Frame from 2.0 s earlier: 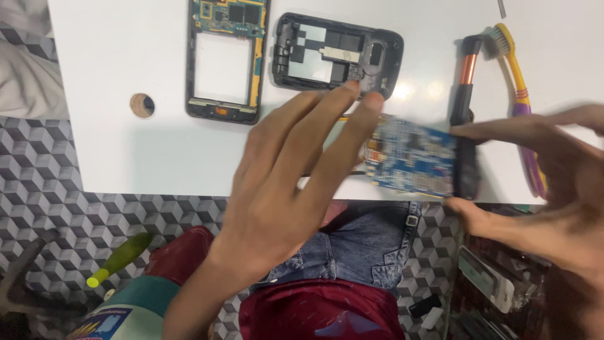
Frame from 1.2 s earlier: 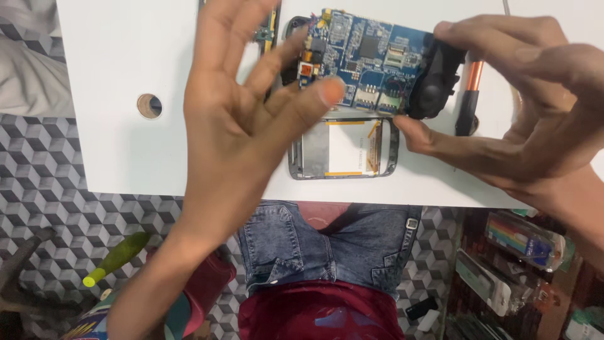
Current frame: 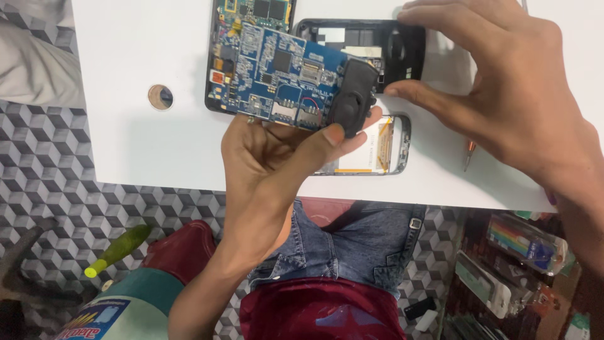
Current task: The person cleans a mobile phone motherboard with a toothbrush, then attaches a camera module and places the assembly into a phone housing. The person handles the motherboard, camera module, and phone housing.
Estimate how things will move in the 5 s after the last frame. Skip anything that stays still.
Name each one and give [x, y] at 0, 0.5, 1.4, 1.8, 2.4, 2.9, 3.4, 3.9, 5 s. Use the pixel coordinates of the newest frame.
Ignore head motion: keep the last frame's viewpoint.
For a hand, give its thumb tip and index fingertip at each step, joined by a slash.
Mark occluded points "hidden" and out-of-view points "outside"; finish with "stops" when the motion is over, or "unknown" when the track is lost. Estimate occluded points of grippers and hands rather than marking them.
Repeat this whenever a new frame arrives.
blue phone motherboard: [293, 81] [315, 89] [347, 81] [346, 77] [340, 83] [341, 83] [350, 89] [347, 97] [351, 97]
black speaker module: [353, 98] [382, 107] [400, 122] [396, 118] [386, 120] [396, 122] [403, 131] [398, 141] [399, 141]
black phone back housing: [361, 53] [389, 49] stops
left hand: [335, 139]/[328, 112] [358, 148]/[356, 121] [359, 146]/[366, 115] [374, 161]/[374, 116] [363, 150]/[369, 116] [362, 150]/[370, 127] [377, 154]/[375, 122] [372, 166]/[369, 128] [365, 155]/[374, 127]
right hand: [400, 93]/[418, 21] [438, 130]/[370, 107] [451, 125]/[399, 88] [430, 111]/[398, 82] [436, 137]/[395, 113] [452, 142]/[402, 126] [454, 118]/[438, 75] [449, 131]/[437, 91] [437, 127]/[423, 115]

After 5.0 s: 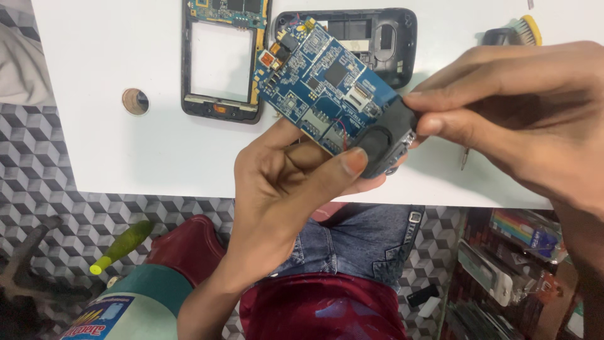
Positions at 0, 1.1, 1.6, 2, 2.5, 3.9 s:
blue phone motherboard: [330, 93] [336, 106] [346, 112] [346, 117] [343, 116] [359, 109]
black speaker module: [385, 138] [390, 159] [395, 153] [390, 138] [389, 130] [399, 169]
left hand: [347, 156]/[358, 124] [364, 185]/[358, 150] [322, 152]/[336, 195] [330, 147]/[334, 201] [325, 145]/[325, 206] [355, 166]/[348, 174]
right hand: [426, 120]/[411, 107] [419, 162]/[387, 125] [427, 166]/[407, 127] [438, 133]/[429, 114] [440, 129]/[430, 106] [459, 164]/[428, 149]

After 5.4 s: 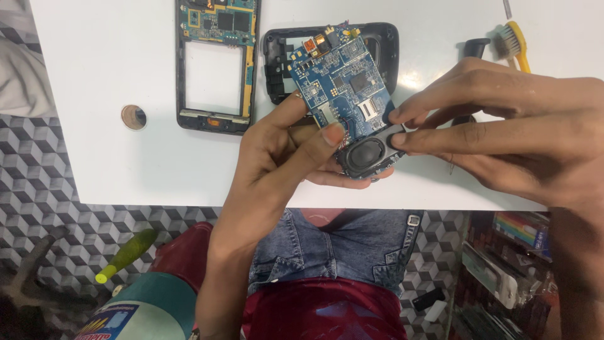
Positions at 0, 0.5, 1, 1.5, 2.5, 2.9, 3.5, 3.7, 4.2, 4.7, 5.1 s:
blue phone motherboard: [345, 100] [348, 101] [348, 101] [332, 93] [356, 106] [354, 104] [353, 124] [347, 129] [348, 138] [355, 151] [349, 163]
black speaker module: [372, 152] [372, 151] [372, 132] [389, 132] [434, 126] [424, 134] [412, 142] [409, 142] [411, 145] [413, 169] [412, 184]
left hand: [332, 131]/[351, 122] [333, 130]/[355, 105] [332, 132]/[351, 112] [328, 132]/[333, 90] [361, 154]/[357, 129] [358, 149]/[355, 121] [360, 151]/[348, 117] [356, 154]/[348, 122] [384, 175]/[370, 147] [382, 185]/[370, 147] [366, 185]/[339, 160]
right hand: [437, 159]/[400, 145] [430, 154]/[406, 135] [423, 115]/[415, 101] [434, 130]/[434, 101] [437, 153]/[453, 88] [449, 142]/[453, 115] [423, 151]/[442, 126] [427, 150]/[445, 130] [429, 149]/[451, 137] [429, 182]/[451, 170] [404, 209]/[449, 183]

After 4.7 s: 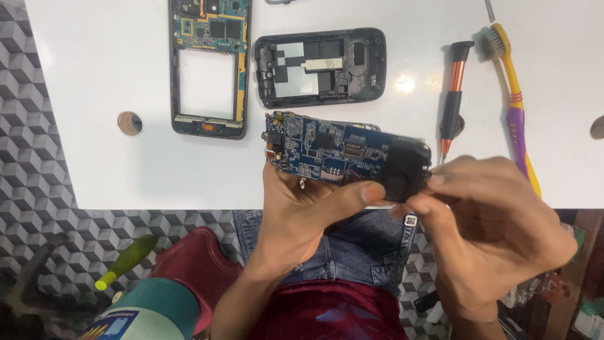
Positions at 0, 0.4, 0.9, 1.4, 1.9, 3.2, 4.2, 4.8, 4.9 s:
blue phone motherboard: [344, 155] [339, 167] [341, 159] [342, 156] [342, 163] [341, 159] [393, 161] [409, 159] [411, 162]
black speaker module: [403, 171] [402, 187] [400, 177] [402, 167] [401, 179] [388, 158] [438, 157] [429, 151] [432, 153]
left hand: [371, 189]/[359, 150] [355, 188]/[329, 164] [362, 184]/[340, 155] [366, 180]/[348, 156] [363, 182]/[341, 161] [376, 180]/[354, 153] [405, 212]/[376, 111] [408, 155]/[417, 136] [404, 162]/[414, 139]
right hand: [420, 184]/[442, 171] [395, 212]/[439, 185] [399, 197]/[439, 180] [407, 192]/[441, 176] [399, 195]/[436, 186] [401, 182]/[425, 160] [438, 165]/[459, 140] [434, 148]/[461, 132] [440, 147]/[468, 132]

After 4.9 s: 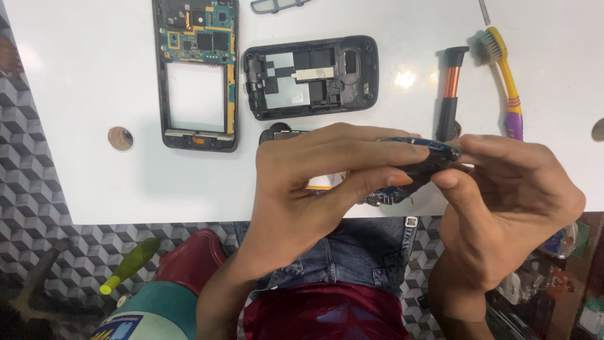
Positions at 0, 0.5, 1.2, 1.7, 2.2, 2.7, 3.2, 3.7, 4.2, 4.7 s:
blue phone motherboard: [406, 176] [400, 168] [392, 169] [381, 156] [373, 158] [369, 160] [380, 162] [378, 170] [385, 163] [384, 171]
black speaker module: [427, 166] [415, 155] [418, 156] [397, 127] [381, 133] [381, 139] [394, 147] [389, 148] [393, 155] [401, 158]
orange and black screwdriver: [449, 104] [449, 104] [449, 104] [449, 104] [449, 104] [449, 104] [449, 104] [449, 104] [449, 104] [421, 98]
left hand: [397, 177]/[407, 154] [397, 165]/[397, 135] [387, 157]/[411, 135] [388, 139]/[396, 101] [380, 144]/[373, 99] [378, 152]/[381, 119] [391, 175]/[388, 130] [372, 160]/[364, 118] [385, 179]/[376, 125] [392, 175]/[391, 140]
right hand: [436, 158]/[465, 142] [433, 159]/[457, 139] [456, 138]/[454, 127] [492, 123]/[494, 55] [411, 97]/[402, 42] [407, 133]/[411, 104] [419, 132]/[429, 112] [403, 141]/[422, 114] [416, 138]/[427, 121] [417, 140]/[426, 128]

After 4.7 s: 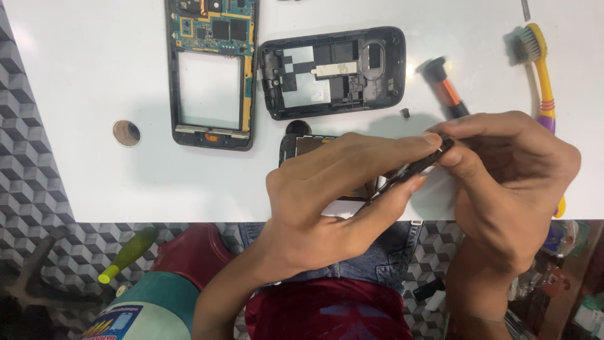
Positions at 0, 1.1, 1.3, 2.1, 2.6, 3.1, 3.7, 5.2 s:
blue phone motherboard: [406, 176] [281, 169] [279, 173] [316, 162] [352, 141] [313, 178] [343, 146] [405, 148]
black speaker module: [425, 162] [280, 134] [287, 138] [280, 118] [309, 121] [255, 161] [289, 142] [357, 131]
black phone back housing: [332, 73] [325, 79] [324, 54] [583, 68] [587, 82] [393, 16] [436, 45] [469, 56]
orange and black screwdriver: [451, 98] [443, 159] [443, 159] [443, 159] [443, 159] [443, 159] [443, 159] hidden
left hand: [417, 181]/[420, 145] [260, 139]/[231, 97] [268, 143]/[253, 106] [291, 124]/[296, 82] [330, 173]/[307, 70] [289, 221]/[241, 84] [334, 194]/[273, 79] [389, 193]/[343, 72]
right hand: [441, 143]/[450, 129] [366, 124]/[371, 26] [371, 104]/[366, 28] outside/[578, 26] [492, 78]/[503, 45] [360, 61]/[408, 13] [443, 113]/[455, 27] [600, 57]/[483, 59]

